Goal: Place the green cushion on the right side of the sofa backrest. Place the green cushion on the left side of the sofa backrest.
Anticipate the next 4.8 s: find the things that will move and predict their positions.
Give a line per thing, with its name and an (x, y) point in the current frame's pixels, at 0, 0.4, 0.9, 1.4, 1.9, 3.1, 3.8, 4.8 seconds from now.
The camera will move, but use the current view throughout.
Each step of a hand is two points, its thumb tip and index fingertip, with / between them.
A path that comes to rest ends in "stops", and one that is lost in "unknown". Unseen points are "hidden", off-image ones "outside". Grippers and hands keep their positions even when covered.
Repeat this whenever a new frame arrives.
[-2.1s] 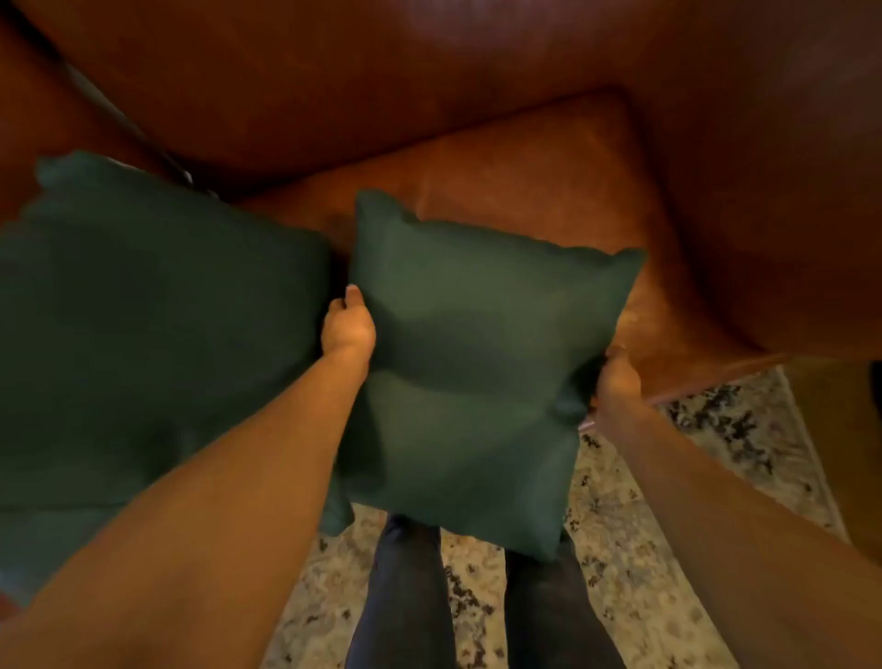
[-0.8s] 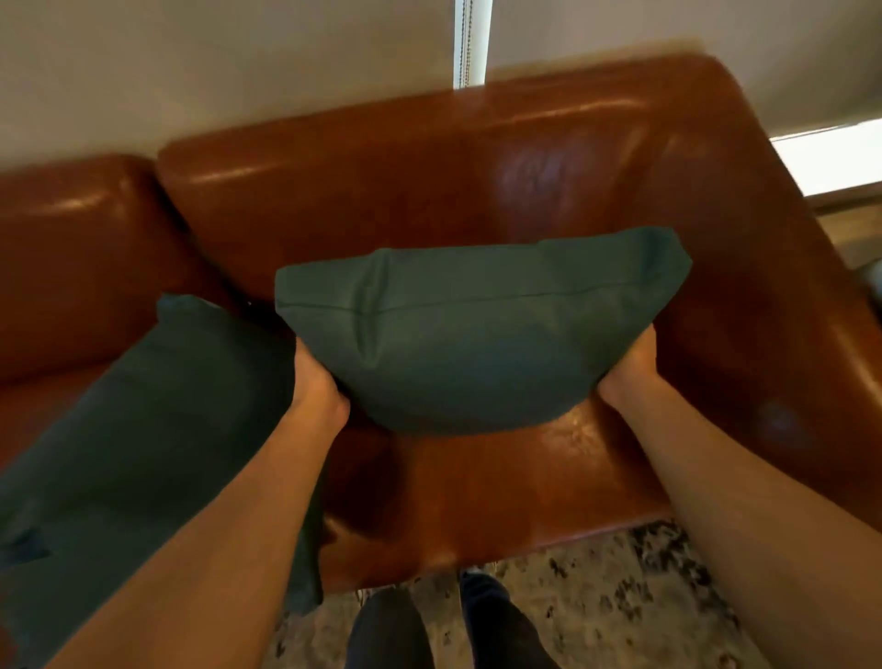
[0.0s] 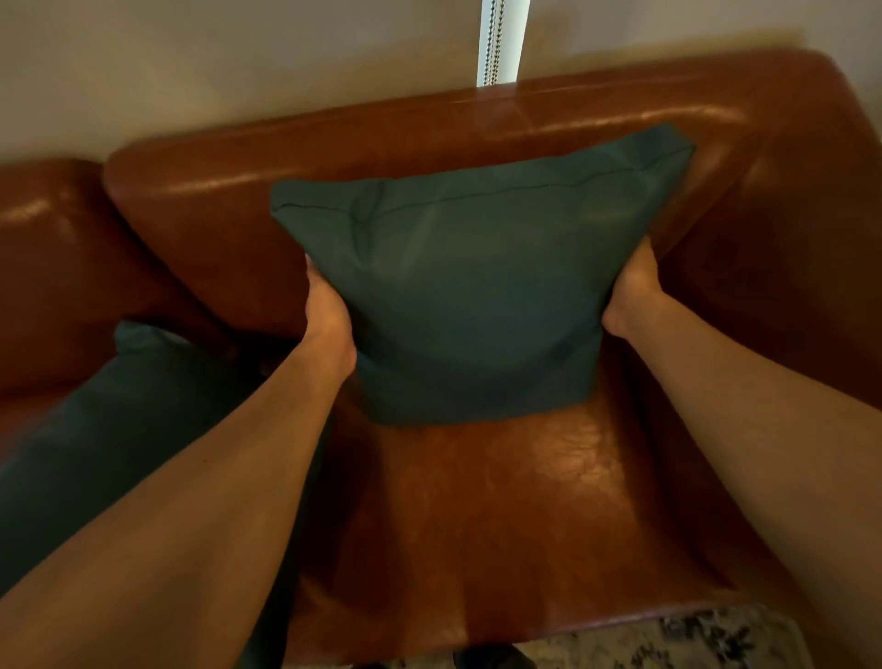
dark green cushion: (480, 283) (478, 291) (504, 297) stops
dark green cushion: (131, 441) (131, 441) (131, 441) (161, 516) (222, 558) (344, 540) stops
left hand: (314, 237)/(346, 251) (317, 301)/(337, 302) (228, 465)/(239, 447) (31, 436)/(15, 432) (31, 532)/(63, 515) outside outside outside
right hand: (632, 211)/(581, 226) (622, 270)/(595, 275) (397, 468)/(396, 472) (267, 496)/(293, 509) (281, 497)/(312, 502) (87, 562)/(138, 529) (46, 490)/(99, 494) outside

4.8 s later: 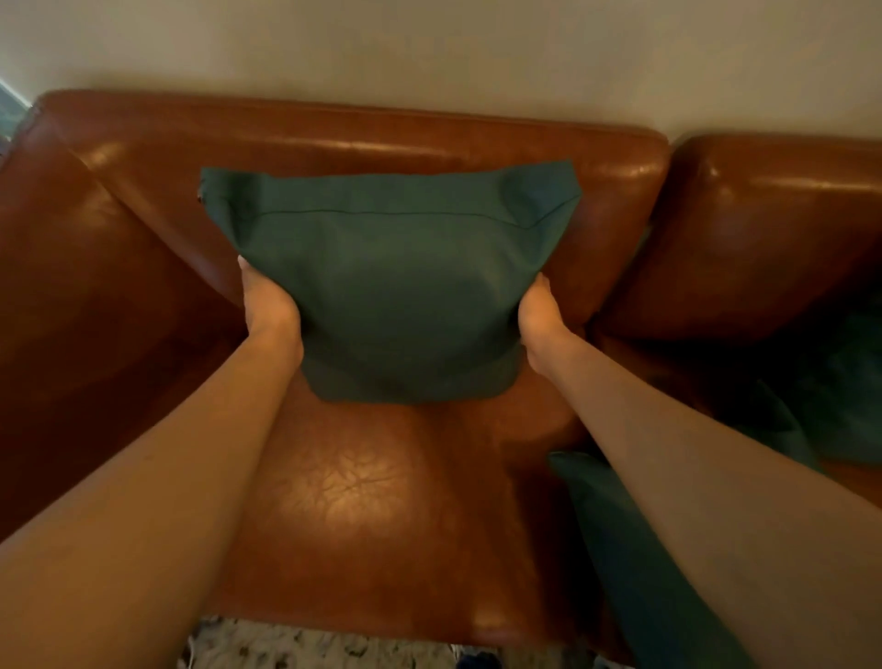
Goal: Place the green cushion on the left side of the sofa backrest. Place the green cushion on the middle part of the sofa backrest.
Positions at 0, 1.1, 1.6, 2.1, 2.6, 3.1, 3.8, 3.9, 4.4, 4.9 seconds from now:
dark green cushion: (655, 552) (762, 584) (729, 573) (723, 490) (720, 324) (678, 324) (667, 329) (650, 323) stops
left hand: (245, 256)/(264, 272) (600, 518)/(588, 537) (595, 523)/(594, 538) unknown
right hand: (526, 259)/(526, 264) (832, 476)/(817, 481) (821, 480)/(795, 497) (871, 434)/(821, 441) outside/(848, 299) (842, 313)/(793, 317) (827, 350)/(786, 354) (822, 374)/(789, 372) outside outside

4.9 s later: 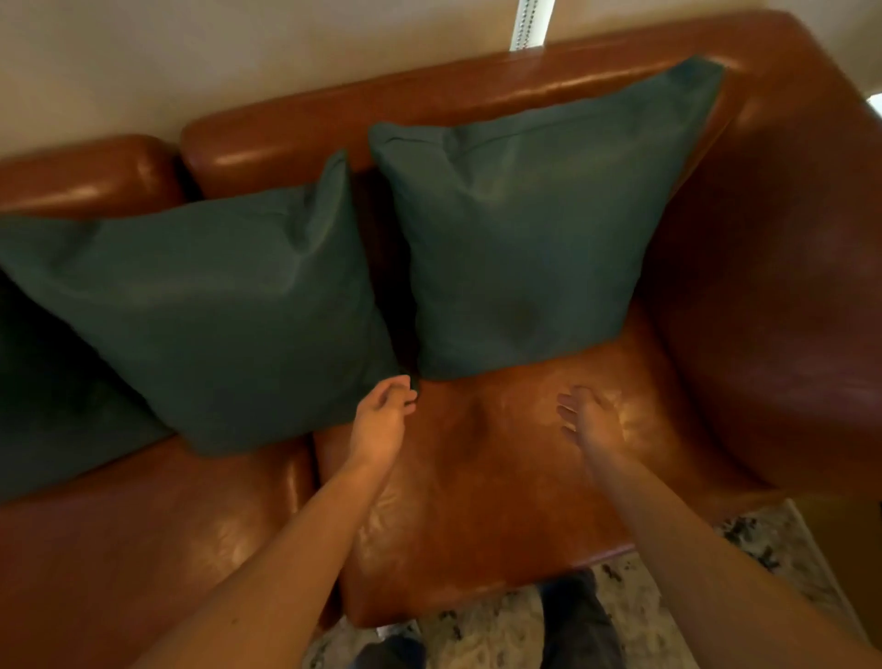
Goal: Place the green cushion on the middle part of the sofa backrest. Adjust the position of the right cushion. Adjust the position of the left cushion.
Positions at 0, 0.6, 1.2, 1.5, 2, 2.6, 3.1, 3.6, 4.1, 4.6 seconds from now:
dark green cushion: (531, 232) (520, 226) (566, 213) (587, 211) (585, 211) (580, 222) stops
dark green cushion: (227, 314) (227, 314) (227, 314) (227, 314) (227, 314) (227, 314) (227, 314) (227, 314) (227, 314) (275, 308)
left hand: (401, 386)/(410, 380) (420, 299)/(416, 311) (476, 260)/(487, 268) (498, 256)/(510, 259) (493, 256)/(491, 269) (506, 301)/(499, 307) (467, 388)/(478, 386) (261, 471)/(268, 476) (83, 377)/(102, 376) (66, 359)/(88, 355)
right hand: (574, 393)/(564, 389) (644, 264)/(634, 269) (694, 187)/(665, 195) (715, 196)/(687, 199) (718, 178)/(686, 189) (696, 262)/(686, 264) (545, 370)/(534, 368) (416, 415)/(407, 413) (372, 283)/(384, 282) (337, 314)/(349, 318)

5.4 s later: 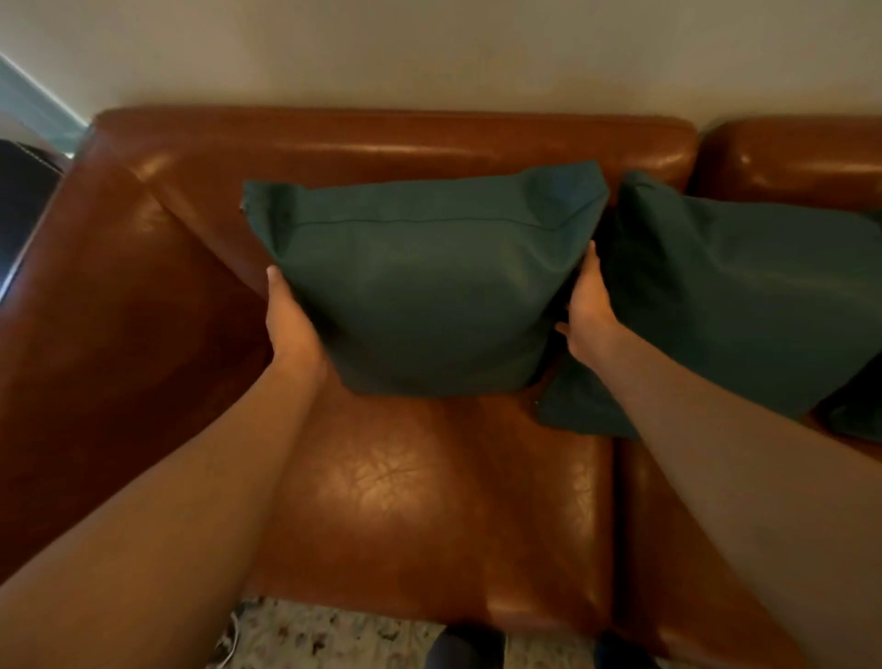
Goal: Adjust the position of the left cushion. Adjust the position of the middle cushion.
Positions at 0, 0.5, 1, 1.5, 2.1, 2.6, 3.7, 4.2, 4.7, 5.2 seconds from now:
dark green cushion: (730, 303) (730, 303) (730, 303) (730, 303) (730, 303) (730, 303) (677, 323) (649, 323) (639, 322) (629, 304)
dark green cushion: (430, 283) (405, 279) (336, 269) (344, 277) (335, 277) (327, 287) stops
left hand: (284, 263)/(311, 270) (237, 230)/(277, 239) (128, 197)/(169, 200) (150, 220)/(189, 224) (145, 231)/(187, 236) (225, 321)/(246, 332) (631, 275)/(597, 280) (636, 205)/(636, 222) (642, 233)/(639, 255) (608, 251)/(615, 258)
right hand: (581, 241)/(556, 254) (517, 235)/(490, 245) (399, 222)/(383, 236) (388, 245)/(381, 248) (381, 235)/(374, 242) (440, 337)/(457, 329) (867, 359)/(866, 374) outside outside/(830, 292) outside/(820, 285)

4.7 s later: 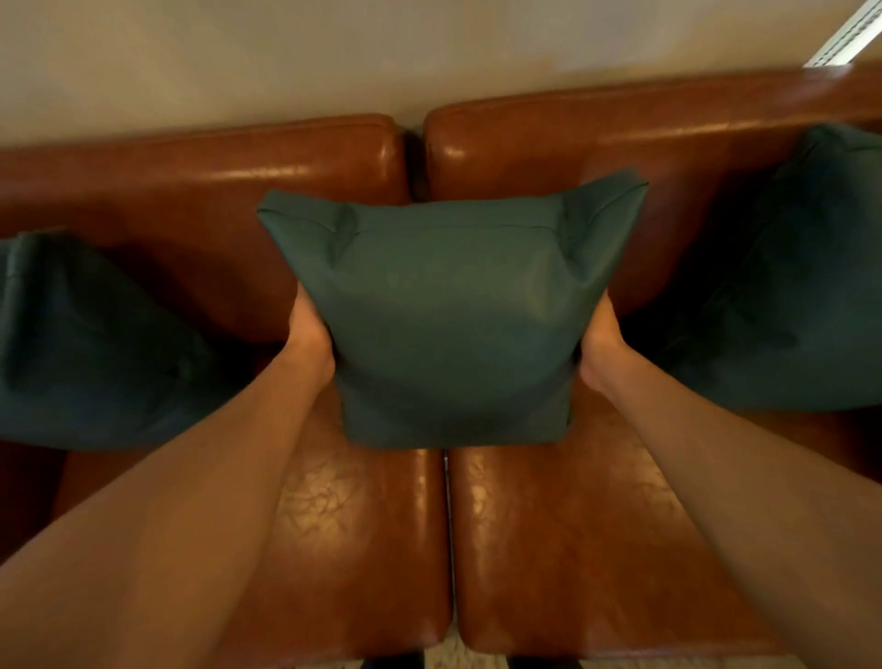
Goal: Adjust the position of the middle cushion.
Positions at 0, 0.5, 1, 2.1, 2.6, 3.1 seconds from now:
dark green cushion: (452, 317) (433, 303) (435, 303) (439, 303) stops
left hand: (312, 252)/(350, 269) (278, 278)/(313, 278) (286, 275)/(315, 281) (293, 278)/(325, 280) (297, 283)/(328, 284) (296, 293)/(322, 294)
right hand: (589, 264)/(550, 276) (568, 266)/(529, 274) (576, 261)/(534, 273) (566, 262)/(531, 281) (563, 268)/(525, 286) (577, 285)/(543, 294)

